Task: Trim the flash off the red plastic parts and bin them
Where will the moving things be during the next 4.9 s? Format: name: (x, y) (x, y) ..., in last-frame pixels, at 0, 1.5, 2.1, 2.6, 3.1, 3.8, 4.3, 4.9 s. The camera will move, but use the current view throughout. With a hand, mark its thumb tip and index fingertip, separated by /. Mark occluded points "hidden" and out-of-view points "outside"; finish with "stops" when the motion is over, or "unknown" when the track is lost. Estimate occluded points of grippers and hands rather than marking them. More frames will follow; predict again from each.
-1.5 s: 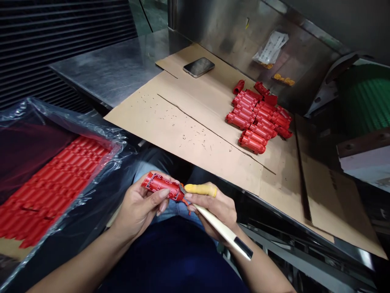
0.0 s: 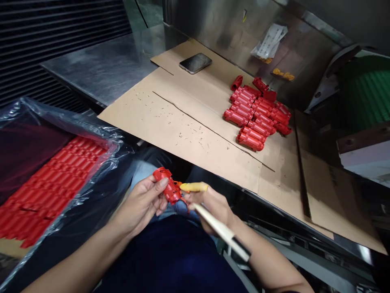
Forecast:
cream utility knife: (218, 227) (219, 221) (222, 203) (227, 219) (217, 232) (209, 236) (203, 239) (205, 239)
red plastic tube part: (168, 186) (163, 186) (168, 188) (162, 185) (158, 185) (162, 187) (169, 197) (170, 199)
left hand: (170, 178)/(167, 186) (163, 185)/(165, 180) (167, 186)/(168, 182) (161, 186)/(162, 168) (157, 185)/(156, 166) (159, 178)/(167, 166) (174, 181)/(187, 179) (176, 182)/(187, 181)
right hand: (188, 203)/(183, 198) (189, 207)/(185, 197) (192, 194)/(190, 188) (192, 217)/(188, 211) (188, 212)/(181, 203) unknown

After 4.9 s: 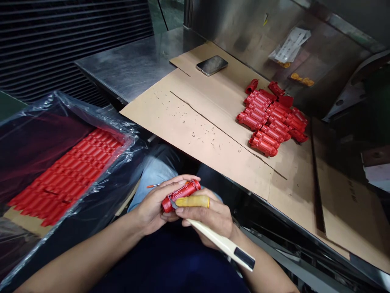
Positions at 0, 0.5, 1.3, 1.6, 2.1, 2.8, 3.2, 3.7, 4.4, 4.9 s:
cream utility knife: (216, 239) (223, 241) (212, 258) (218, 250) (233, 225) (216, 241) (215, 243) (227, 250) (232, 182) (231, 178)
red plastic tube part: (180, 195) (180, 194) (180, 191) (181, 191) (179, 187) (179, 187) (179, 186) (182, 187) (177, 191) (181, 188)
left hand: (188, 180)/(198, 180) (186, 179)/(196, 178) (186, 177)/(192, 174) (187, 177)/(193, 176) (183, 171)/(192, 169) (184, 172)/(192, 169) (184, 171)/(190, 168) (187, 173)/(194, 172) (180, 171)/(194, 169) (185, 171)/(194, 165)
right hand: (180, 224)/(173, 217) (185, 224)/(182, 215) (180, 215)/(174, 212) (181, 213)/(173, 201) (195, 226)/(190, 215) (182, 218)/(176, 206) (183, 215)/(178, 209) (167, 275)/(172, 256) (199, 179)/(196, 178) (197, 174)/(197, 176)

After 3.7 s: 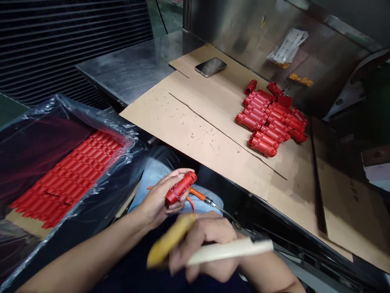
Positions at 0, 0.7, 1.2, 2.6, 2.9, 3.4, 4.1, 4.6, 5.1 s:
cream utility knife: (225, 251) (231, 182) (229, 179) (231, 211) (230, 213) (243, 209) (240, 201) (245, 201) (244, 198)
red plastic tube part: (181, 188) (176, 191) (179, 189) (188, 186) (188, 187) (184, 186) (187, 192) stops
left hand: (185, 174)/(193, 173) (179, 172)/(193, 170) (183, 172)/(193, 166) (185, 185)/(184, 167) (184, 186)/(184, 168) (180, 186)/(182, 165) (184, 190)/(188, 170) stops
right hand: (164, 276)/(171, 257) (198, 179)/(195, 179) (195, 175)/(195, 177) (202, 186)/(200, 177) (202, 187)/(198, 178) (209, 187)/(205, 181) (209, 186)/(203, 180) (210, 187)/(206, 182) (207, 186)/(203, 181)

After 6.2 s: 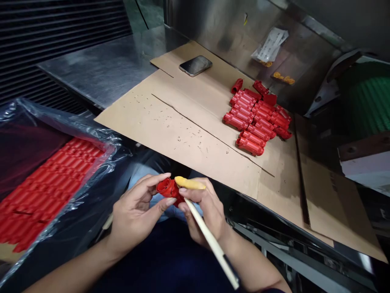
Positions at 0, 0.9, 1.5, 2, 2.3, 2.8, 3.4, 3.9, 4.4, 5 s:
cream utility knife: (210, 238) (227, 195) (225, 197) (209, 198) (245, 192) (224, 178) (248, 195) (279, 217) (301, 240) (236, 193)
red plastic tube part: (170, 191) (172, 193) (176, 194) (174, 191) (171, 192) (173, 191) (141, 101) (141, 96) stops
red plastic tube part: (237, 85) (237, 85) (237, 85) (237, 85) (237, 85) (237, 85) (237, 85) (237, 85) (234, 85) (184, 191)
left hand: (172, 196)/(171, 174) (165, 185)/(170, 166) (172, 196)/(174, 169) (171, 200)/(176, 174) (166, 188)/(169, 163) (168, 183)/(173, 163) (155, 106)/(146, 86) (246, 139)/(245, 134) (248, 83)/(246, 82) (192, 204)/(198, 181)
right hand: (181, 206)/(178, 194) (202, 196)/(199, 187) (188, 187)/(182, 184) (185, 188)/(184, 192) (203, 180)/(201, 184) (189, 181)/(194, 191) (209, 185)/(210, 196) (244, 198)/(240, 205) (271, 208)/(256, 220) (201, 197)/(198, 187)

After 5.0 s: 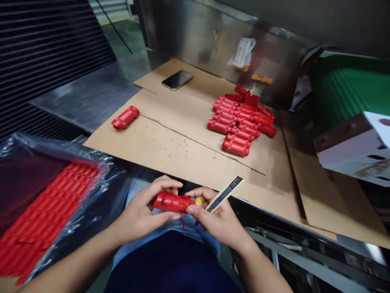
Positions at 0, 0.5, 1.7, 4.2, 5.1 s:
cream utility knife: (221, 198) (215, 198) (239, 210) (299, 201) (240, 212)
red plastic tube part: (174, 203) (159, 217) hidden hidden hidden
red plastic tube part: (243, 91) (243, 91) (243, 91) (252, 119) (191, 195)
short red plastic part: hidden hidden hidden (240, 129) (148, 209)
left hand: (179, 215)/(183, 191) (159, 202)/(173, 197) unknown
right hand: (185, 207)/(185, 197) (177, 204)/(178, 200) (206, 201)/(203, 201) (272, 183)/(256, 185) (204, 210)/(202, 191)

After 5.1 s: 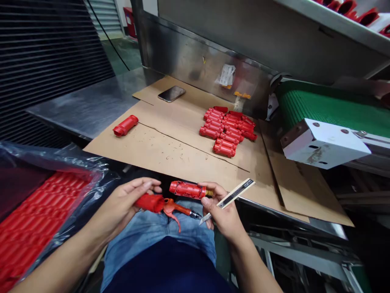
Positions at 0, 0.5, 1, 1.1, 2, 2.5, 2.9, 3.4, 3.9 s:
cream utility knife: (230, 198) (233, 195) (234, 197) (233, 196) (212, 193) (214, 197) (213, 199) (197, 195) (215, 200)
red plastic tube part: (188, 190) (196, 185) (200, 184) (196, 185) (172, 193) (172, 193) (170, 201) stops
short red plastic part: (150, 203) (161, 185) hidden hidden hidden hidden hidden hidden hidden
left hand: (154, 183)/(159, 181) (165, 176)/(167, 178) (170, 174)/(169, 177) (167, 186)/(165, 188) (169, 198)/(166, 191) (168, 202)/(161, 191) (172, 203)/(177, 195) (171, 210)/(172, 196) (169, 208)/(172, 194)
right hand: (201, 197)/(198, 185) (206, 192)/(203, 183) (210, 193)/(205, 184) (207, 193)/(202, 184) (183, 195)/(186, 196) (187, 191)/(187, 198) (179, 202)/(180, 206) (169, 210)/(179, 212) (183, 200)/(180, 203)

